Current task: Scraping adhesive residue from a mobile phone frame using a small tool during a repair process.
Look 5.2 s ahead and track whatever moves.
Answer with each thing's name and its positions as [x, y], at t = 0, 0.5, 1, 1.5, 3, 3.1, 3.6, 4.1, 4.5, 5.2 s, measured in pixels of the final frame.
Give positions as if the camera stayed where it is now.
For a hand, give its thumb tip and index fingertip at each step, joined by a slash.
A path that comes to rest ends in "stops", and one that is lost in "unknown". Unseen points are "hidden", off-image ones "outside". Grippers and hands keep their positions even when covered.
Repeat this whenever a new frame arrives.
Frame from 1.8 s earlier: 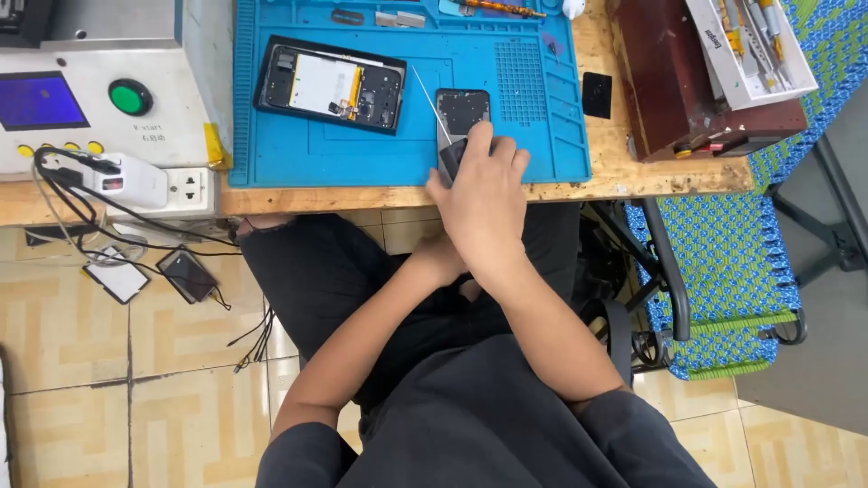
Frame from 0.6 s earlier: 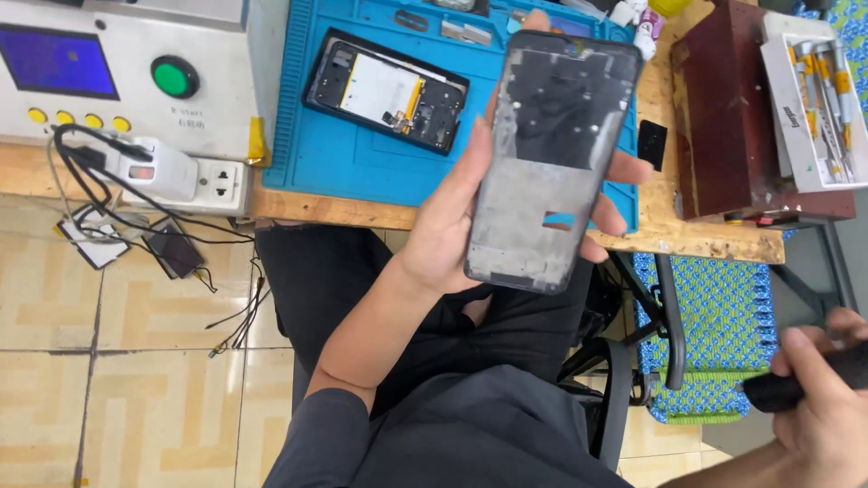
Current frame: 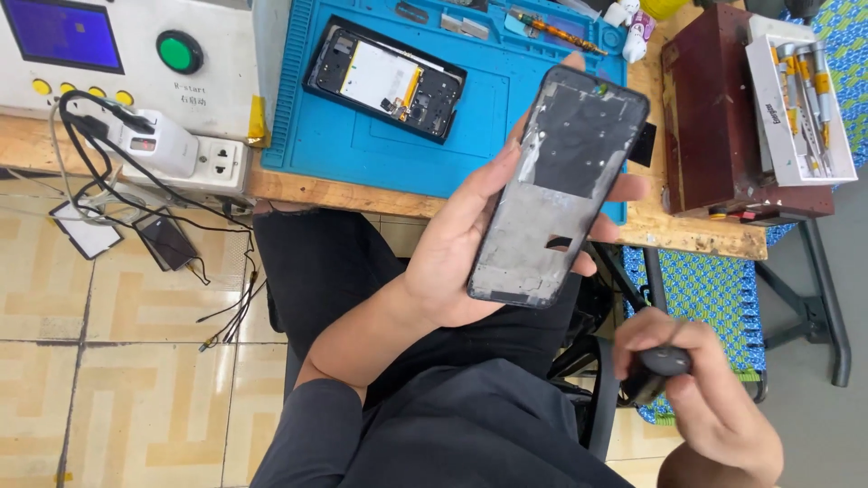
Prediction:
gray and black phone frame: [557, 187] [548, 197] [545, 200] [543, 200] [543, 200] [544, 200] [544, 199] [542, 196] stops
black electric glue remover with thin metal rod: [656, 369] [597, 289] [596, 292] [593, 295] [587, 301] [587, 301] [586, 300] [582, 301] [580, 301] [582, 292]
left hand: [515, 150]/[597, 117] [507, 156]/[563, 100] [507, 159]/[559, 97] [510, 156]/[561, 94] [513, 156]/[564, 94] [513, 156]/[562, 95] [513, 159]/[562, 96] [511, 157]/[560, 94] stops
right hand: [698, 386]/[633, 358] [589, 340]/[558, 274] [575, 322]/[552, 268] [570, 325]/[547, 267] [560, 336]/[541, 279] [559, 337]/[539, 279] [558, 336]/[538, 277] [549, 336]/[532, 278] [548, 337]/[532, 277] [549, 328]/[536, 268]

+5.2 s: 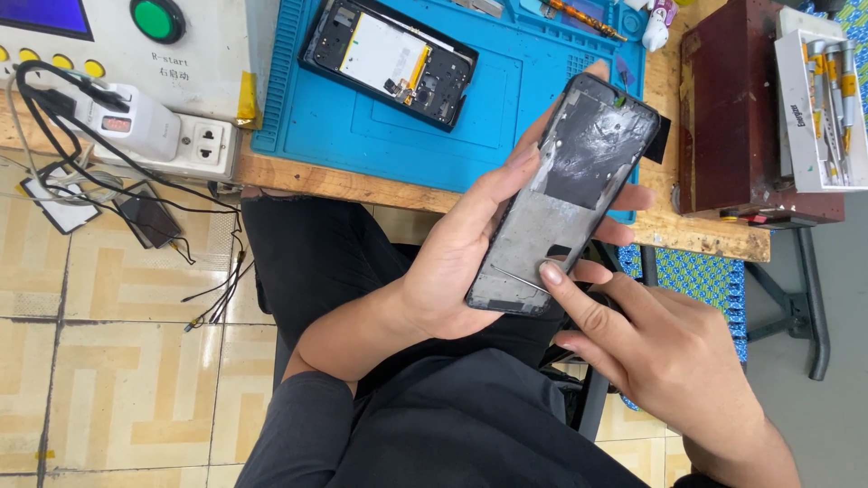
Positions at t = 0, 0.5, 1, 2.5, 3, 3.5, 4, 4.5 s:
gray and black phone frame: [562, 195] [563, 193] [566, 193] [576, 197] [548, 116] [528, 134] stops
black electric glue remover with thin metal rod: [598, 301] [599, 298] [597, 300] [610, 291] [688, 188] [638, 10] [624, 73] [637, 94]
left hand: [534, 154]/[588, 86] [531, 153]/[587, 87] [534, 149]/[590, 87] [546, 150]/[611, 85] [527, 76]/[576, 59] [542, 132]/[509, 51] [616, 47]/[647, 19] [600, 50]/[609, 63]
right hand: [559, 336]/[550, 274] [558, 334]/[553, 270] [555, 337]/[549, 275] [569, 321]/[568, 257] [725, 152]/[688, 80] outside [588, 81]/[589, 90] [600, 119]/[593, 123]

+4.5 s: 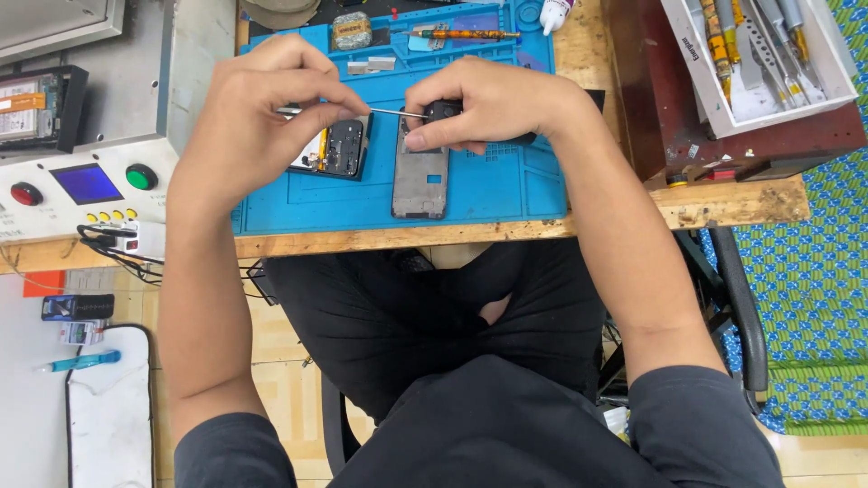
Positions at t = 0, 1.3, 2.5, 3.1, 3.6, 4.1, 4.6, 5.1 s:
gray and black phone frame: [422, 163] [422, 163] [371, 85] [223, 83] [230, 76] [245, 71] [257, 71] [189, 104]
black electric glue remover with thin metal rod: [445, 113] [495, 64] outside [388, 145] [389, 144] [388, 148] [381, 151] hidden
left hand: [355, 104]/[364, 111] [581, 388]/[585, 380] [361, 106]/[362, 33] [155, 88]/[243, 36] [167, 94]/[252, 44] [187, 91]/[264, 40] [198, 87]/[280, 41] [164, 71]/[271, 53]
right hand: [409, 148]/[418, 150] [441, 18]/[454, 48] outside [403, 206]/[321, 151] [407, 197]/[326, 158] [404, 200]/[321, 161] [394, 216]/[307, 169] [323, 197]/[288, 182]

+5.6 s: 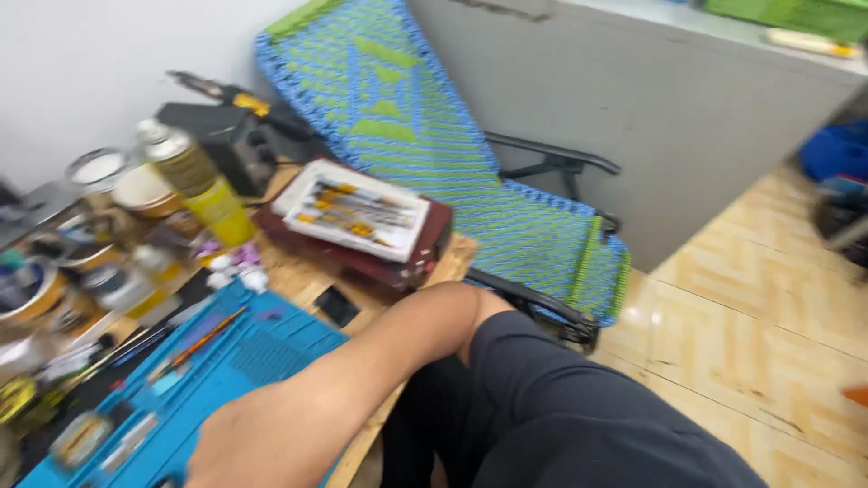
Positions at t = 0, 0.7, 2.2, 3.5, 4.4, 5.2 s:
left hand: [107, 406]/[218, 342] outside outside outside outside outside

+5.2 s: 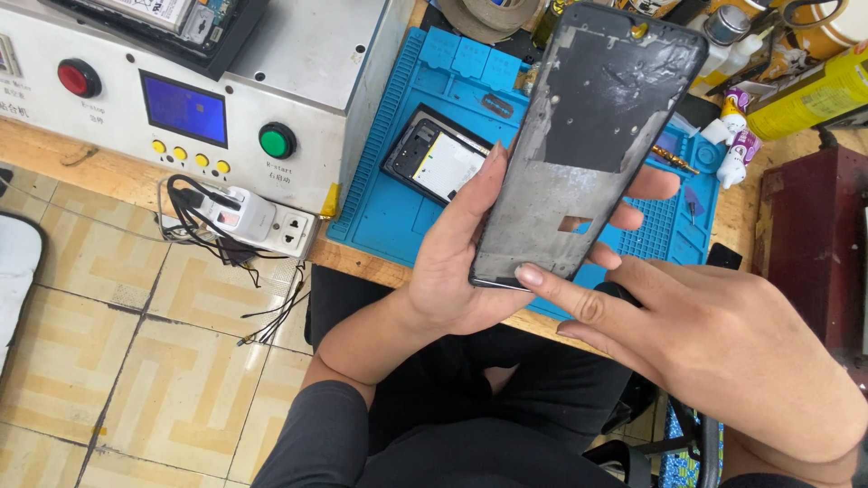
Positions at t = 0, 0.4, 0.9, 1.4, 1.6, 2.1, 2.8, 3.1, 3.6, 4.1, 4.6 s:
gray and black phone frame: [586, 153] [580, 150] [563, 147] [582, 163] [586, 167] [576, 161] [570, 148] [575, 150] [576, 147] [553, 133] [566, 137]
black electric glue remover with thin metal rod: [614, 297] [620, 294] [656, 302] [676, 303] [678, 305] [676, 302] [649, 303] [626, 300] [611, 298] [602, 293] [634, 292]
left hand: [497, 149]/[627, 138] [492, 146]/[624, 138] [465, 149]/[609, 139] [472, 188]/[594, 127] [478, 192]/[599, 132] [465, 188]/[595, 135] [462, 165]/[604, 131] [471, 163]/[608, 134] [479, 153]/[615, 132] [455, 141]/[603, 126] [470, 141]/[608, 123]
right hand: [577, 347]/[532, 272] [588, 341]/[536, 272] [627, 344]/[571, 272] [650, 350]/[590, 273] [652, 353]/[590, 275] [649, 350]/[591, 270] [621, 349]/[563, 276] [603, 344]/[546, 277] [582, 346]/[529, 276] [571, 344]/[526, 262] [606, 332]/[552, 268]

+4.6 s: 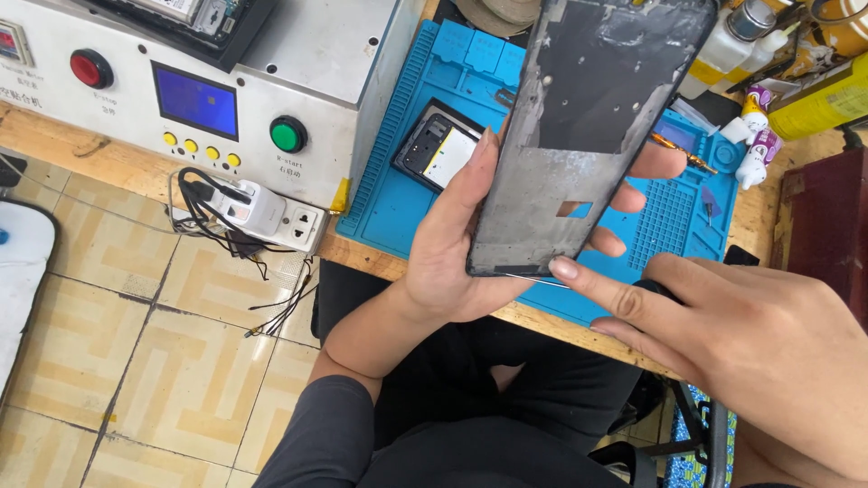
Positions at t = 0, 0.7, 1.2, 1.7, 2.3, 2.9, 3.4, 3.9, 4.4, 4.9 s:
gray and black phone frame: [585, 136] [450, 126] [460, 163] [582, 400] outside outside outside outside stops
black electric glue remover with thin metal rod: [648, 296] [587, 321] [772, 262] [750, 427] outside outside outside stops
left hand: [485, 139]/[628, 121] [373, 188]/[529, 89] [497, 273]/[484, 78] [586, 462]/[558, 392] outside outside outside outside outside outside
right hand: [617, 336]/[564, 269] [546, 361]/[518, 272] [685, 269]/[694, 152] [715, 404]/[700, 332] outside outside outside outside outside outside

